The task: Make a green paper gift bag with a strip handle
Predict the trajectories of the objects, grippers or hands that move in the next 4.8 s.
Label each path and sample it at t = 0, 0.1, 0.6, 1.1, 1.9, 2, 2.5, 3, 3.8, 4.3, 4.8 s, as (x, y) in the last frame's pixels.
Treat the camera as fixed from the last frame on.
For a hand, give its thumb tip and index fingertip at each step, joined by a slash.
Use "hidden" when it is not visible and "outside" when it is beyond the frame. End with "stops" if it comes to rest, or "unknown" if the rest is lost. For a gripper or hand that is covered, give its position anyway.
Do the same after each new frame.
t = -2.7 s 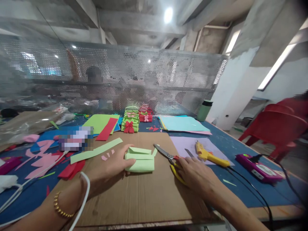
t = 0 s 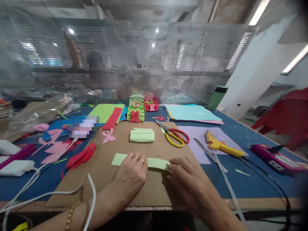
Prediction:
light green paper strip: (147, 162) (150, 164) (150, 168) (152, 170) (151, 171) (151, 171) (160, 182) (155, 167) (156, 173) stops
left hand: (140, 164)/(145, 161) (142, 166)/(148, 162) (127, 177)/(135, 175) (146, 174)/(148, 171) (126, 173)/(129, 178) (125, 172)/(128, 177) (152, 176)/(155, 174) (150, 162)/(150, 164) (130, 174)/(136, 178) (133, 171)/(134, 180) (135, 168)/(132, 177)
right hand: (171, 173)/(165, 172) (168, 171)/(162, 172) (175, 180)/(170, 181) (174, 177)/(171, 183) (177, 174)/(175, 182) (177, 175)/(174, 182) (173, 181)/(171, 187) (179, 180)/(168, 174) (181, 181)/(174, 182) (177, 177)/(179, 186) (176, 174)/(178, 180)

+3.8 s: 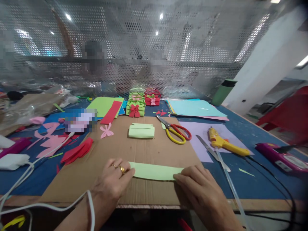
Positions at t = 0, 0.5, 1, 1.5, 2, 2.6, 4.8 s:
left hand: (127, 171)/(134, 175) (130, 168)/(131, 177) (132, 164)/(130, 174) (132, 164)/(130, 169) (132, 165)/(129, 168) (127, 163)/(124, 169) (155, 185)/(160, 174)
right hand: (181, 179)/(174, 180) (177, 175)/(179, 184) (176, 172)/(178, 178) (175, 171)/(178, 176) unknown

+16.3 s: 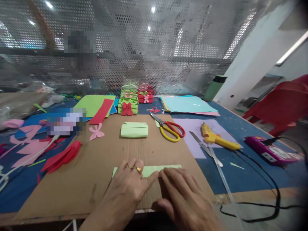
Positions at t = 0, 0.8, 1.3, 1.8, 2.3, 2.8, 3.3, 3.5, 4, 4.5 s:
left hand: (142, 177)/(158, 171) (99, 193)/(114, 177) (139, 177)/(140, 177) (135, 170)/(138, 176) (136, 164)/(138, 170) (133, 164)/(137, 169) (139, 166)/(153, 163) (143, 171)/(159, 168) (144, 169)/(161, 164) (140, 168)/(160, 165)
right hand: (163, 196)/(163, 173) (159, 198)/(159, 174) (163, 178)/(158, 176) (165, 171)/(165, 177) (162, 164)/(161, 169) (164, 161)/(162, 166) (165, 161)/(164, 166) (176, 161)/(166, 162) (154, 198)/(159, 167) (176, 186)/(180, 165)

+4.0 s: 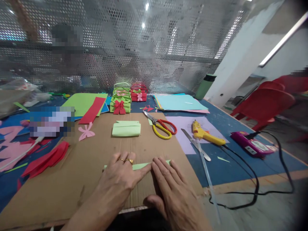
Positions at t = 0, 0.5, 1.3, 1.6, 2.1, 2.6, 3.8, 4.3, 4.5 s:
light green paper strip: (139, 166) (140, 166) (139, 166) (139, 166) (140, 165) (139, 165) (146, 164) (163, 174) (166, 180)
left hand: (136, 166)/(153, 161) (132, 166)/(152, 162) (116, 180)/(126, 165) (97, 181)/(117, 162) (143, 202)/(138, 170) (142, 219)/(123, 167) (147, 174)/(142, 162) (156, 175)/(152, 192) (167, 183)/(158, 205)
right hand: (146, 195)/(151, 164) (167, 181)/(171, 161) (139, 198)/(146, 166) (137, 196)/(145, 165) (138, 198)/(146, 167) (136, 200)/(148, 165) (174, 168)/(165, 170) (184, 168)/(180, 149) (172, 173)/(171, 187)

